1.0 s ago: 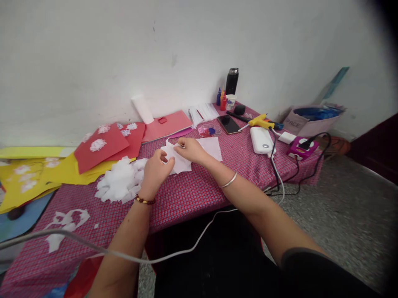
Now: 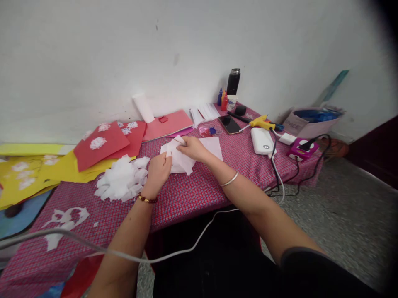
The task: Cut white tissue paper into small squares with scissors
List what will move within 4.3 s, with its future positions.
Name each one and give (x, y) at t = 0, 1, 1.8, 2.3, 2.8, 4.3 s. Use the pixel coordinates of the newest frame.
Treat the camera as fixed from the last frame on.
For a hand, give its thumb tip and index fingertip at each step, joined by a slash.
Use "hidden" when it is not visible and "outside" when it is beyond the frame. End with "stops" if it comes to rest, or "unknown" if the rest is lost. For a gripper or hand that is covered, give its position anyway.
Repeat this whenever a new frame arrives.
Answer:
white tissue paper sheet: (178, 156) (169, 146) (169, 147) (169, 148) stops
left hand: (172, 154)/(171, 164) (175, 154)/(174, 148) (178, 154)/(176, 149) (176, 152)/(174, 149) (174, 155)/(173, 149) (172, 152)/(171, 149)
right hand: (178, 148)/(177, 148) (170, 152)/(174, 150) (177, 149)/(180, 148) (177, 153)/(176, 151) (177, 149)/(177, 149) (177, 146)/(180, 146)

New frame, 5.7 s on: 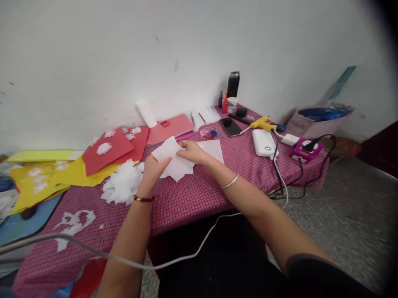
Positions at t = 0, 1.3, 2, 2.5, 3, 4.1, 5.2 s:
white tissue paper sheet: (172, 157) (172, 153) (171, 156) (181, 157) (177, 164) (179, 166) (181, 167)
flat wooden stick: (182, 145) (180, 148) (180, 147) (188, 138) (183, 144) (184, 145) hidden
left hand: (173, 159)/(169, 150) (174, 157)/(173, 154) (166, 153)/(163, 155) (174, 158)/(171, 164) unknown

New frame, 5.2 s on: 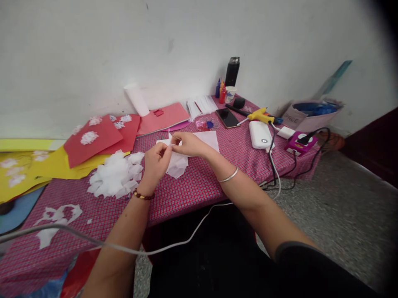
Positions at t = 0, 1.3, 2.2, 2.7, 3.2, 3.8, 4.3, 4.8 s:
white tissue paper sheet: (175, 159) (179, 160) (173, 155) (173, 153) (170, 152) (177, 147) (180, 152) (176, 145)
flat wooden stick: hidden hidden (176, 140) (179, 135) (183, 131) (187, 126) hidden hidden
left hand: (170, 148)/(168, 156) (173, 150)/(169, 160) (164, 146)/(164, 157) (166, 148)/(163, 157) (157, 142)/(154, 148) (160, 146)/(156, 150) (165, 135)/(167, 145) (165, 146)/(165, 154)
right hand: (171, 147)/(175, 147) (174, 142)/(175, 146) (173, 142)/(175, 144) (173, 137)/(175, 140) (172, 136)/(176, 138) (175, 133)/(177, 132) (170, 136)/(174, 137) unknown

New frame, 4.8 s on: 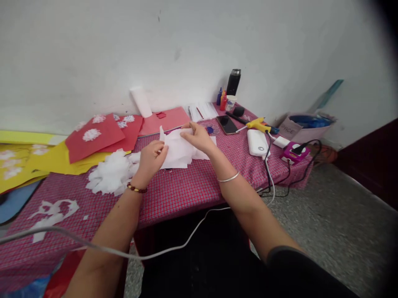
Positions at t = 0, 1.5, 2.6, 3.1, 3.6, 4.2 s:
white tissue paper sheet: (177, 147) (169, 155) (173, 158) (176, 159) (172, 150) (169, 152)
left hand: (167, 147)/(166, 155) (163, 145)/(165, 151) (164, 144)/(168, 151) (170, 154)/(169, 156) (155, 150)/(147, 156) (154, 157)/(148, 160)

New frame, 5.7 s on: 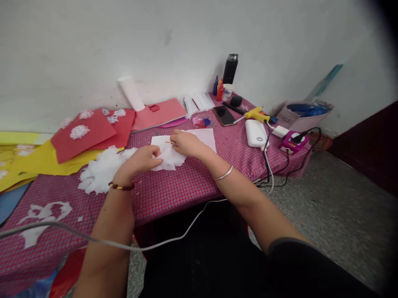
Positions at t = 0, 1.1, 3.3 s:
white tissue paper sheet: (169, 155) (166, 149) (173, 123)
flat wooden stick: (171, 142) (171, 139) (209, 141)
right hand: (175, 144)/(173, 147) (173, 145)/(167, 148) (205, 132)/(198, 140)

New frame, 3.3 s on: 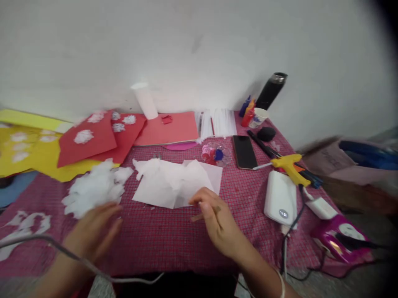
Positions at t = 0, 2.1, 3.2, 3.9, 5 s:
white tissue paper sheet: (163, 175) (136, 164) (138, 176) (142, 177) (137, 188)
flat wooden stick: (204, 214) (215, 212) stops
left hand: (113, 222)/(119, 208) (131, 153)/(133, 156) (125, 173)/(128, 168) (109, 163)/(130, 168) (117, 176)/(106, 180)
right hand: (199, 205)/(188, 209) (152, 200)/(152, 194) (149, 172)/(148, 174) (153, 172)/(156, 172) (153, 184)/(153, 182)

